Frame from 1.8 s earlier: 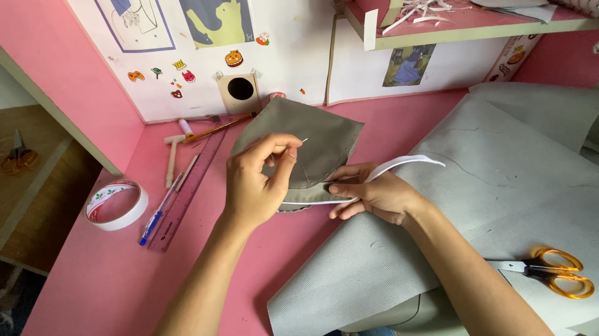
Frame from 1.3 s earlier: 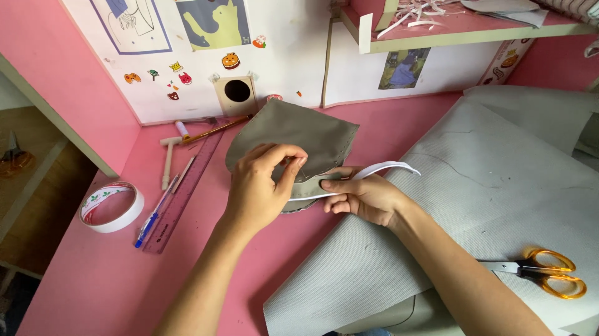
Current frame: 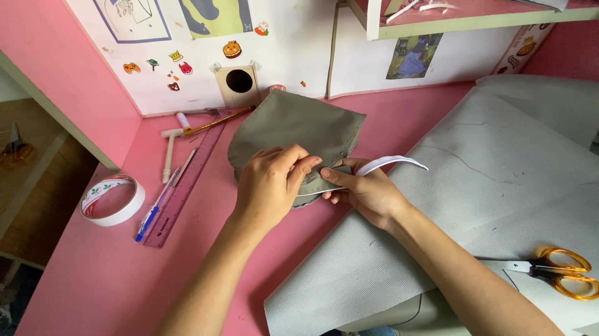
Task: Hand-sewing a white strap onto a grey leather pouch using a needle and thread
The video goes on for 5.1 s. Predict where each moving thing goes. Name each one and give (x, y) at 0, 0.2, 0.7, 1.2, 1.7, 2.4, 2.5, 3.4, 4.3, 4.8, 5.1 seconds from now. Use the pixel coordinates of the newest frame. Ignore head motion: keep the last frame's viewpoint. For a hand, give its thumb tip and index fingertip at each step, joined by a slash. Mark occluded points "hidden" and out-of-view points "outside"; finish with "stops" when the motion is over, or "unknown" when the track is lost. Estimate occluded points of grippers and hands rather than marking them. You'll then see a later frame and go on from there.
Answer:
left hand: (317, 160)/(306, 168) (317, 159)/(306, 167) (317, 160)/(308, 165) (317, 159)/(309, 166) (318, 161)/(310, 165) (319, 161)/(313, 167) (319, 162)/(313, 167) (332, 168)/(319, 176) (319, 154)/(313, 167) (320, 154)/(314, 168) (319, 154)/(315, 162)

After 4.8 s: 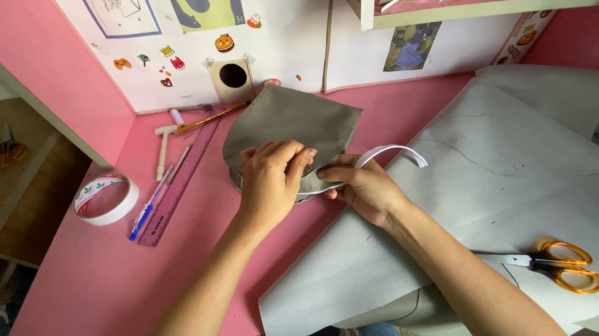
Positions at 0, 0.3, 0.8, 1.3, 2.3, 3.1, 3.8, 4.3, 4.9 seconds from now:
sewing needle with thread: (312, 158) (312, 155) (312, 154) (317, 154) (329, 152) (328, 158) (318, 147) (319, 158) (319, 158)
left hand: (314, 149)/(308, 163) (313, 149)/(309, 157) (310, 152)/(315, 147) (315, 146)/(320, 148) (325, 152)/(325, 155) (325, 157)/(321, 166) (312, 150)/(314, 148) (313, 153)/(315, 156) (307, 169)/(309, 148)
right hand: (314, 173)/(314, 168) (320, 164)/(324, 166) (322, 154)/(325, 160) (319, 158)/(323, 158) (320, 156)/(321, 160) (328, 161)/(329, 162) (335, 147)/(334, 151) (329, 152)/(325, 158) (341, 136)/(335, 151)

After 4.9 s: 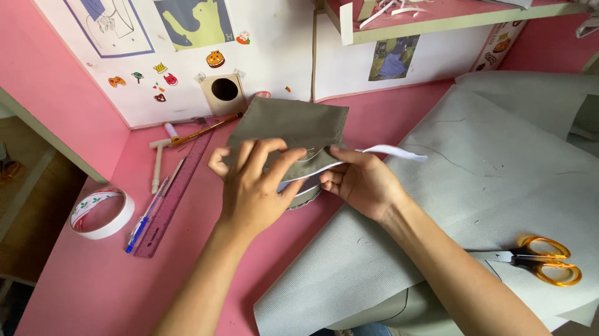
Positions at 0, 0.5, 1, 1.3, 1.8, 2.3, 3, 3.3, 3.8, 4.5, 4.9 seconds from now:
grey leather pouch with white strap: (286, 147) (286, 148) (286, 147) (290, 148) (281, 150) (278, 154) (285, 151) (268, 155) (271, 153) (274, 157) (278, 153)
left hand: (299, 176)/(300, 155) (281, 159)/(290, 159) (289, 172)/(295, 166) (297, 167)/(302, 159) (292, 165)/(301, 158) (295, 175)/(301, 172) (296, 162)/(305, 161) (289, 168)/(299, 168) (295, 173)/(303, 169) (291, 160)/(292, 152) (304, 172)/(315, 171)
right hand: (331, 144)/(325, 157) (313, 170)/(307, 176) (315, 173)/(307, 175) (315, 165)/(307, 175) (314, 168)/(305, 178) (314, 185)/(316, 200) (310, 177)/(302, 179) (316, 178)/(313, 180) (314, 180)/(304, 180) (329, 158)/(326, 154) (357, 139)/(356, 146)

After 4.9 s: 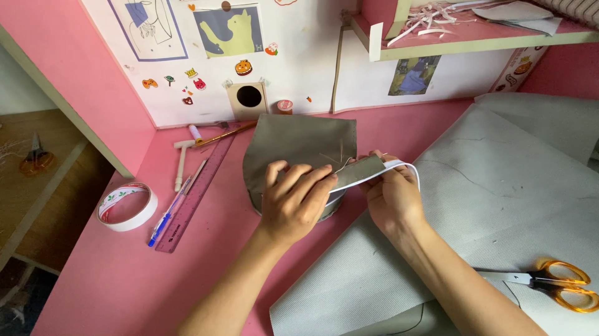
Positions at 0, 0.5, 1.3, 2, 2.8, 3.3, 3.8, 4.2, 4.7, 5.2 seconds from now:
grey leather pouch with white strap: (299, 161) (283, 153) (280, 159) (299, 158) (299, 158) (299, 157) (298, 160) (297, 161) (294, 159) (301, 160)
sewing needle with thread: hidden (342, 176) (357, 218) (354, 223) (342, 211) (342, 203) (331, 197) (322, 192) (323, 184) (324, 176)
left hand: (325, 180)/(336, 180) (278, 153)/(288, 160) (319, 181)/(312, 154) (323, 179)/(331, 172) (319, 177)/(328, 173) (330, 186)/(331, 160) (312, 175)/(317, 160) (303, 163)/(309, 155) (296, 162)/(300, 154) (307, 159)/(314, 152)
right hand: (376, 152)/(375, 158) (343, 181)/(343, 184) (339, 178)/(350, 185) (340, 168)/(354, 182) (345, 175)/(356, 185) (347, 160)/(358, 177) (323, 188)/(329, 206) (326, 195)/(338, 213) (314, 210)/(327, 227) (329, 179)/(322, 179)

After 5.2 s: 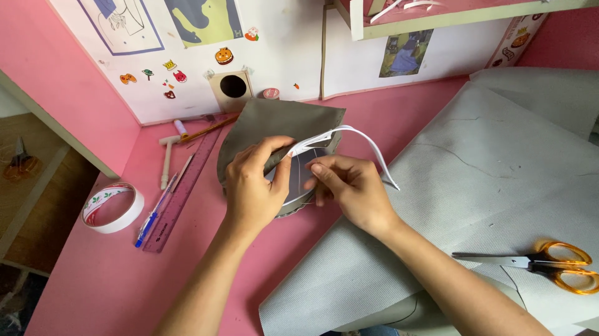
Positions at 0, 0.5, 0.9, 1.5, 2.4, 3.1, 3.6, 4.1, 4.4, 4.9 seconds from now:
grey leather pouch with white strap: (282, 151) (286, 154) (287, 152) (286, 153) (287, 152) (288, 151) (287, 152) (287, 153) (284, 151) (295, 150)
sewing needle with thread: (308, 166) (312, 168) (312, 167) (312, 165) (313, 155) (312, 158) (311, 160) (314, 162) (306, 157) (315, 158)
left hand: (288, 149)/(295, 141) (296, 156)/(303, 149) (296, 157)/(303, 150) (299, 157)/(304, 150) (310, 163)/(314, 158) (305, 163)/(311, 158) (305, 162)/(310, 157) (309, 164)/(314, 163) (299, 157)/(305, 155) (310, 162)/(312, 158)
right hand: (313, 169)/(306, 169) (316, 170)/(300, 169) (315, 169)/(300, 164) (315, 169)/(300, 163) (320, 169)/(315, 188) (321, 178)/(316, 190) (321, 177)/(321, 191) (323, 176)/(319, 184) (315, 174)/(309, 177) (320, 174)/(314, 178)

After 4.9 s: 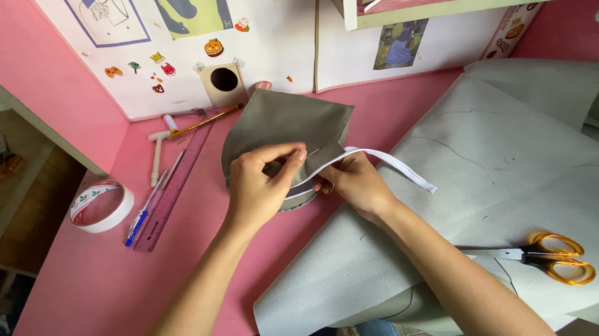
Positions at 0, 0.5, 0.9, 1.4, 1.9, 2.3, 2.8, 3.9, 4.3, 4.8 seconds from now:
grey leather pouch with white strap: (287, 145) (284, 146) (282, 146) (274, 142) (277, 145) (279, 143) (283, 143) (292, 157) stops
sewing needle with thread: (307, 152) (306, 153) (300, 156) (297, 160) (301, 160) (289, 162) hidden hidden (289, 179) (286, 140)
left hand: (302, 156)/(305, 152) (297, 156)/(304, 155) (293, 156)/(298, 158) (289, 152)/(293, 158) (300, 160)/(302, 167) (281, 147)/(287, 160) (253, 127)/(258, 129) (257, 140)/(238, 125) (254, 170)/(266, 89) (302, 190)/(297, 154)
right hand: (312, 169)/(307, 173) (327, 179)/(322, 183) (323, 184)/(319, 187) (318, 180)/(306, 159) (317, 174)/(301, 162) (311, 170)/(297, 162) (325, 166)/(305, 158) (321, 181)/(313, 173) (317, 181)/(295, 155) (349, 124)/(325, 141)

